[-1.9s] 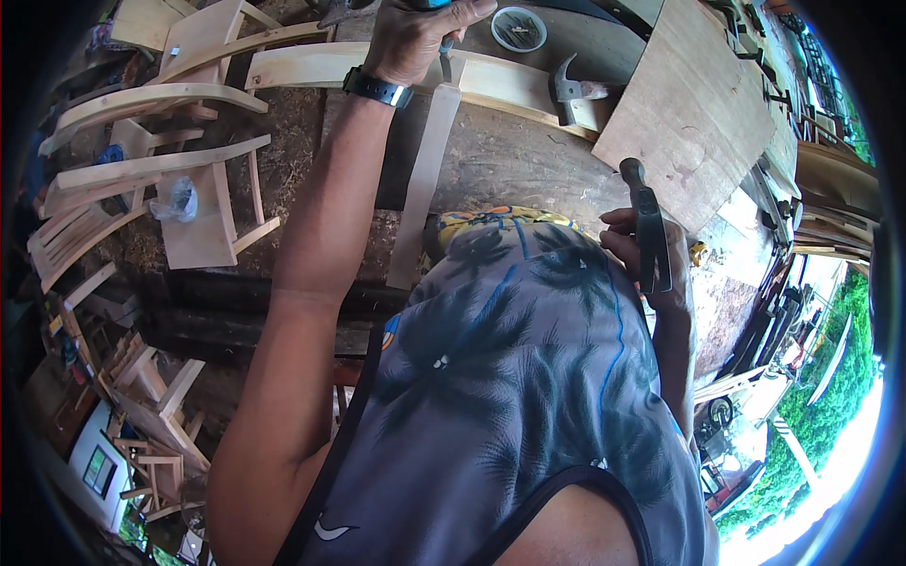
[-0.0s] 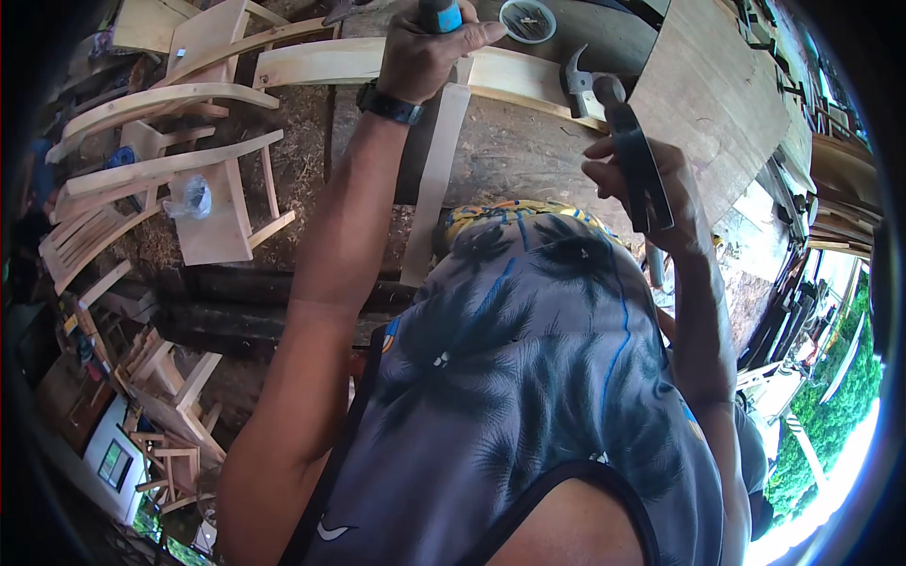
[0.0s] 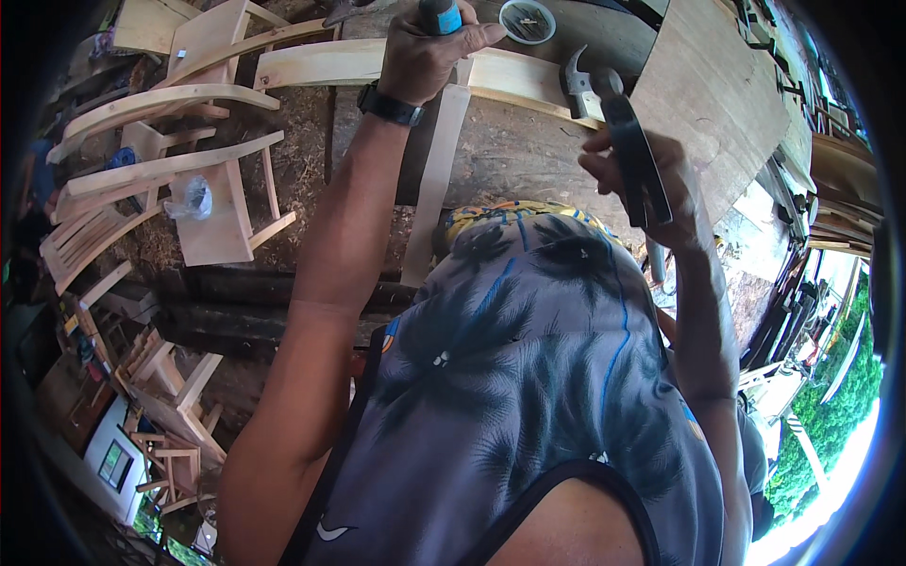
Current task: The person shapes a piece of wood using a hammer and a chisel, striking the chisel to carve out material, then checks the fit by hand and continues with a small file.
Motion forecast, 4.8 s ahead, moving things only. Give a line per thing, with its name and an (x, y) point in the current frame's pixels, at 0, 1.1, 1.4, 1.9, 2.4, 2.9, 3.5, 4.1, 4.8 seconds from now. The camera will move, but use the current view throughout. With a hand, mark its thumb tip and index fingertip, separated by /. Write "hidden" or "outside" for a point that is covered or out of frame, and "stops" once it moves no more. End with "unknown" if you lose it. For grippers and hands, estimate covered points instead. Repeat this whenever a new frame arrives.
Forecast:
claw hammer with orange and black handle: (638, 173) (515, 30) (509, 39) (502, 52) (593, 45) (607, 45) (600, 45) (590, 34) (524, 55)
chisel with blue and grey handle: (443, 21) hidden hidden hidden (432, 12) (451, 25) (447, 25) (452, 37) hidden
left hand: (492, 24)/(471, 24) (492, 43)/(486, 14) (507, 52)/(502, 34) (497, 56)/(484, 35) (485, 17)/(465, 15) (500, 35)/(481, 33) (498, 35)/(477, 34) (500, 45)/(485, 44) (513, 59)/(503, 42)
right hand: (588, 159)/(594, 156) (539, 24)/(551, 34) (539, 32)/(555, 43) (539, 39)/(544, 40) (607, 57)/(612, 61) (627, 61)/(634, 75) (596, 50)/(604, 59) (611, 54)/(617, 60) (559, 51)/(564, 53)

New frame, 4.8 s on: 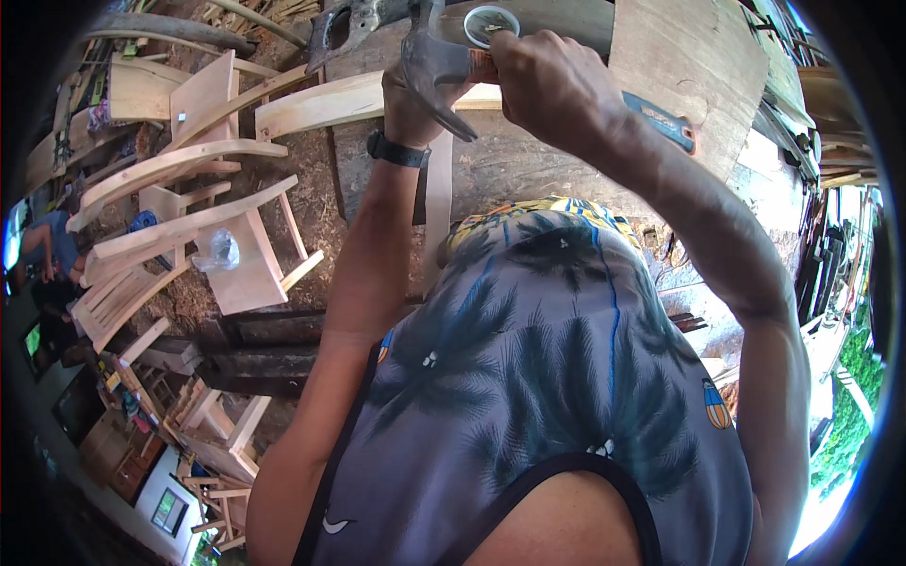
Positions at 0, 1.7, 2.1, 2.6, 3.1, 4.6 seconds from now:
claw hammer with orange and black handle: (474, 65) (563, 46) (563, 48) (508, 35) (481, 79) (601, 61)
chisel with blue and grey handle: hidden (418, 63) (418, 65) (410, 78) hidden (590, 101)
left hand: (474, 71)/(461, 58) (469, 57)/(452, 63) (468, 60)/(451, 65) (472, 72)/(457, 70) (484, 77)/(466, 62) (462, 122)/(427, 94)
right hand: (504, 53)/(510, 53) (567, 54)/(576, 56) (566, 56)/(573, 60) (527, 36)/(536, 37) (510, 77)/(523, 76) (594, 85)/(572, 85)

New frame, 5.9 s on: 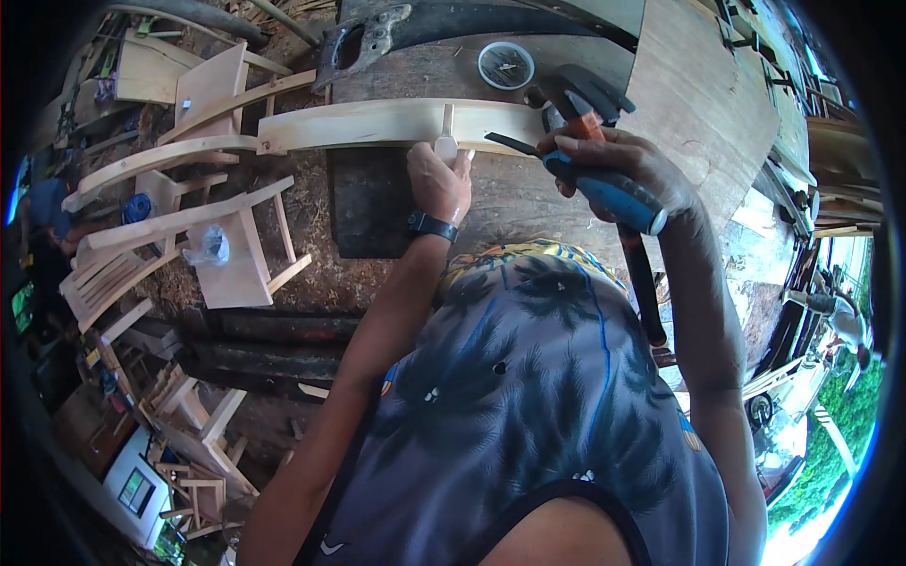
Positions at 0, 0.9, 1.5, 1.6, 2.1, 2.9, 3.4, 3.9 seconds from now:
claw hammer with orange and black handle: (595, 139) (553, 169) (596, 100) (610, 115) (642, 138) (656, 140) (652, 141) (639, 145)
chisel with blue and grey handle: (595, 184) (477, 84) (402, 77) (411, 84) (427, 92) (425, 96) (428, 100) (403, 95)
left hand: (469, 151)/(437, 146) (488, 109)/(479, 54) (457, 82)/(437, 84) (463, 90)/(440, 97) (481, 108)/(459, 110) (479, 110)/(455, 113) (484, 116)/(459, 118) (467, 112)/(444, 113)
right hand: (571, 149)/(548, 139) (478, 48)/(460, 77) (553, 113)/(549, 127) (558, 140)/(563, 145) (577, 174)/(571, 167) (588, 174)/(580, 151) (582, 174)/(574, 157) (585, 180)/(588, 193)

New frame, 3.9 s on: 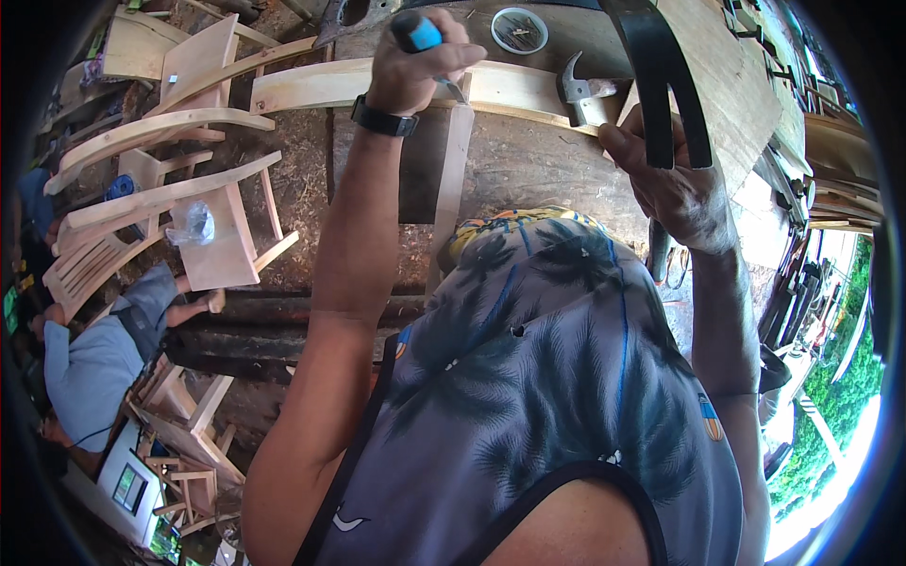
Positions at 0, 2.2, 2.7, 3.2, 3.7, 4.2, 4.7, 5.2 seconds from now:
claw hammer with orange and black handle: (668, 106) (602, 111) (647, 105) (641, 111) (639, 113) (636, 116) (637, 114) (622, 91)
chisel with blue and grey handle: (425, 41) (423, 7) (459, 18) (464, 26) (471, 27) (474, 29) (478, 32) (454, 30)
left hand: (493, 63)/(467, 63) (458, 15)/(450, 7) (509, 36)/(484, 36) (513, 45)/(494, 44) (521, 46)/(497, 47) (523, 48)/(504, 47) (526, 55)/(503, 54) (510, 56)/(487, 56)
right hand: (615, 135)/(616, 151) (619, 140)/(602, 123) (636, 121)/(642, 119) (631, 127)/(635, 120) (629, 126)/(635, 120) (627, 125)/(630, 118) (629, 123)/(630, 109) (619, 107)/(624, 99)

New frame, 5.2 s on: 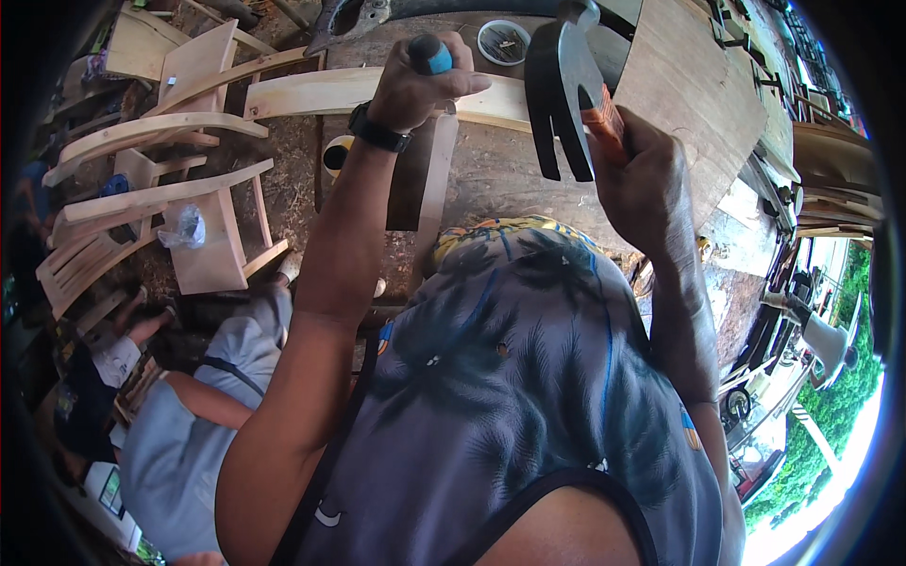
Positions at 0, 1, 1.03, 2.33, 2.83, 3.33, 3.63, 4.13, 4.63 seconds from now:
claw hammer with orange and black handle: (592, 116) (520, 105) (524, 102) (614, 129) (607, 134) (605, 135) (608, 129) (590, 72) (547, 5)
chisel with blue and grey handle: (433, 58) hidden hidden (560, 139) (553, 140) (549, 133) (548, 125) (524, 89) (416, 24)
left hand: (485, 83)/(463, 83) (489, 116)/(489, 77) (490, 116)/(489, 81) (451, 119)/(435, 102) (441, 120)/(435, 107) (443, 124)/(434, 113) (435, 122)/(419, 116) (452, 109)/(431, 86) (438, 22)/(436, 14)
right hand: (588, 132)/(594, 123) (563, 117)/(565, 107) (565, 122)/(567, 115) (597, 141)/(608, 121) (588, 145)/(599, 129) (584, 146)/(598, 129) (588, 142)/(601, 127) (555, 82)/(582, 73) (494, 13)/outside

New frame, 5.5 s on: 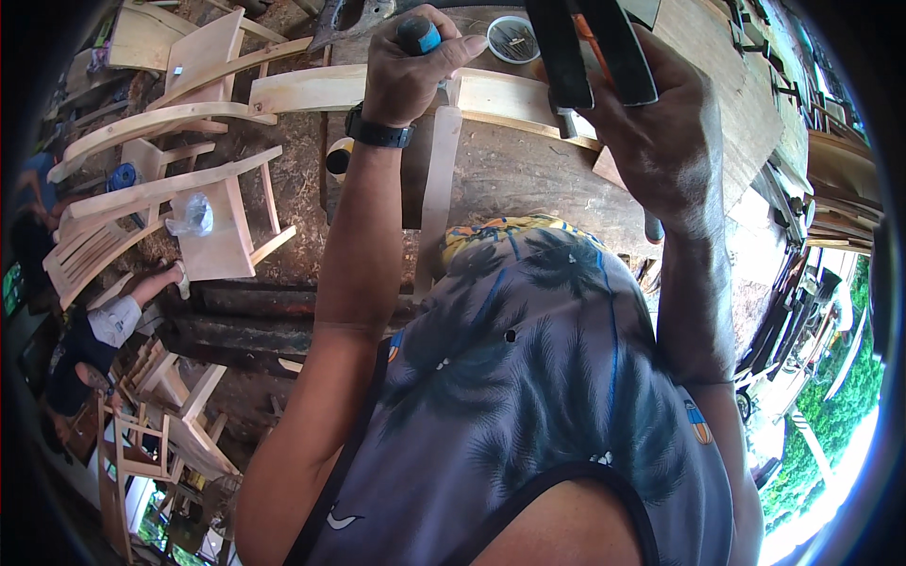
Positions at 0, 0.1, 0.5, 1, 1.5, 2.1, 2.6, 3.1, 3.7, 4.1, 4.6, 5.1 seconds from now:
claw hammer with orange and black handle: (592, 50) (590, 47) (589, 35) (492, 78) (511, 92) (598, 78) (602, 77) (587, 51) (574, 36) (546, 76) (584, 80) (586, 78)
chisel with blue and grey handle: (422, 38) (424, 40) (440, 53) hidden hidden (446, 48) (439, 46) (458, 55) (436, 58) (411, 55) (444, 53) (444, 53)
left hand: (471, 39)/(442, 45) (472, 41)/(444, 46) (489, 61)/(472, 64) (473, 74)/(474, 55) (479, 71)/(467, 64) (499, 52)/(480, 57) (495, 51)/(472, 57) (504, 61)/(493, 63) (490, 62)/(485, 61) (463, 49)/(452, 49) (493, 56)/(478, 59) (492, 53)/(479, 58)
right hand: (552, 65)/(559, 37) (550, 60)/(559, 32) (549, 72)/(555, 36) (536, 91)/(534, 83) (558, 106)/(557, 105) (609, 101)/(608, 94) (605, 96)/(607, 85) (598, 81)/(599, 68) (574, 59)/(579, 39) (580, 101)/(582, 104) (604, 102)/(605, 100) (606, 102)/(606, 96)

